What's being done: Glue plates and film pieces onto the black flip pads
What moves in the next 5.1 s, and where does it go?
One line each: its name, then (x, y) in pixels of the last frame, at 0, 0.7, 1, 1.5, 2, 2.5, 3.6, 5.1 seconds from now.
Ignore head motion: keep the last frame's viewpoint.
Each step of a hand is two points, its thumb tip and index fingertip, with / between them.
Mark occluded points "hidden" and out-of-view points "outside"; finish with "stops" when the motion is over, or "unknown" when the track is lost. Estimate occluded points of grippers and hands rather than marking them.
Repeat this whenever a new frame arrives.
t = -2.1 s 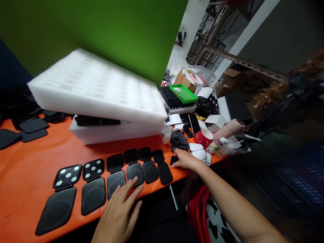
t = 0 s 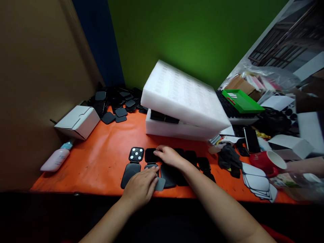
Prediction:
black flip pad: (133, 167) (133, 167) (133, 167) (133, 167) (133, 166) (126, 172) (158, 192) (140, 181)
black square plate: (160, 184) (160, 184) (160, 184) (160, 184) (169, 180) (172, 178) (163, 180) (141, 164)
left hand: (156, 180)/(160, 176) (155, 181)/(159, 178) (155, 180)/(160, 176) (155, 179)/(159, 178) (138, 174)/(133, 160) (134, 170)/(130, 164) (168, 196)/(163, 174) (148, 169)/(145, 165)
right hand: (154, 152)/(155, 155) (153, 152)/(156, 155) (153, 152)/(156, 153) (162, 155)/(164, 162) (170, 181)/(173, 183) (179, 177)/(183, 182) (174, 180)/(179, 186) (187, 169)/(181, 173)

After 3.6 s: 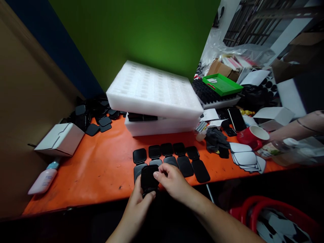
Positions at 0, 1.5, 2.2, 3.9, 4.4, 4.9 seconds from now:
black flip pad: (149, 189) (128, 183) (119, 171) hidden hidden (55, 202)
black square plate: (149, 177) (125, 167) (117, 160) hidden hidden (42, 192)
white slotted foam tray: (154, 91) (154, 91) (151, 89) (189, 32) (64, 156) (63, 145)
left hand: (152, 190)/(149, 171) (129, 169)/(129, 166) (118, 161)/(111, 156) unknown
right hand: (156, 174)/(161, 178) (165, 161)/(162, 166) (196, 102)/(193, 108) (269, 113)/(255, 103) (157, 105)/(149, 102) (119, 139)/(122, 133)

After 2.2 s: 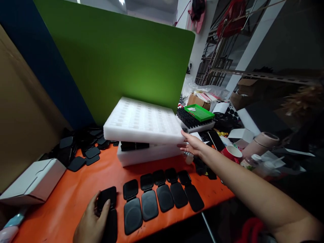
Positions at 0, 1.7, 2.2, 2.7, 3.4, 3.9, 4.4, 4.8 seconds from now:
black flip pad: (108, 213) hidden hidden outside outside outside (80, 235) (80, 235)
black square plate: (106, 198) hidden hidden outside (39, 232) (22, 242) (87, 216) (87, 216)
white slotted foam tray: (144, 122) (170, 93) (55, 200) (50, 186) (52, 170) (37, 170) (32, 133) (86, 112)
small white cardboard box: (34, 182) (34, 182) hidden hidden hidden hidden hidden (42, 177)
right hand: (181, 131)/(180, 135) (229, 139)/(220, 133) (151, 137)/(144, 135) (116, 172)/(117, 165) (107, 183)/(107, 171) (110, 183)/(109, 168) (127, 164)/(112, 165) (144, 150)/(131, 151)

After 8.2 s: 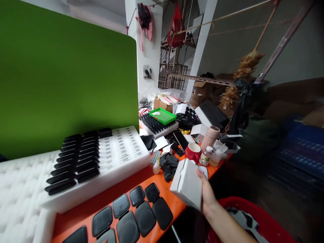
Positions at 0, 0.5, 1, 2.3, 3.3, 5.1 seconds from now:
black flip pad: (158, 206) (158, 206) (158, 206) outside hidden hidden
small white cardboard box: (187, 184) (171, 154) (171, 155) (169, 158) stops
gray and yellow cloth: (169, 166) (169, 166) (169, 166) (169, 166) (166, 165) outside
right hand: (197, 176)/(186, 179) (177, 146)/(174, 148) (177, 158)/(176, 156) (128, 217)/(132, 224) (167, 156)/(167, 159) outside/(105, 232)

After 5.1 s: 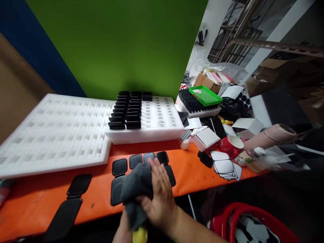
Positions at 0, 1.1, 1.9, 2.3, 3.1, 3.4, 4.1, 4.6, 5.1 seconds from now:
black flip pad: hidden (93, 195) (59, 202) (43, 207) (17, 217) (42, 216) (126, 210) (102, 208) (51, 195)
gray and yellow cloth: (137, 194) (147, 184) (129, 166) (146, 156) (84, 218) (90, 220) (189, 173) stops
left hand: (135, 199)/(150, 193) (94, 193)/(100, 180) (66, 200)/(72, 190) (49, 205)/(58, 193) (17, 214)/(32, 201) unknown
right hand: (134, 203)/(145, 170) (144, 194)/(136, 177) (120, 183)/(117, 172) (147, 165)/(144, 157) (73, 235)/(71, 238) (84, 235)/(79, 226) (130, 203)/(126, 193) outside/(110, 190) (104, 181)/(99, 173)

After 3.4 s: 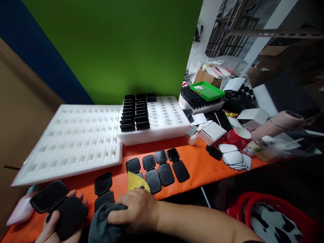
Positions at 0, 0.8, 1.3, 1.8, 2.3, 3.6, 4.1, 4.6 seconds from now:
black flip pad: (104, 191) (104, 191) (104, 191) (104, 191) (104, 191) (104, 191) (104, 191) (100, 204)
black flip pad: (76, 210) (149, 200) (129, 199) (84, 190) outside (36, 165) (34, 163) (25, 170)
white slotted foam tray: (75, 140) (75, 140) (75, 140) (75, 140) (83, 139) (83, 137) (84, 138) (81, 137)
gray and yellow cloth: (115, 213) (200, 166) stops
right hand: (115, 224)/(109, 217) (151, 194)/(146, 186) (125, 232)/(131, 184) (125, 177)/(119, 170) (102, 173)/(94, 160) (103, 164)/(98, 159) (101, 167)/(99, 159) (94, 197)/(99, 179)

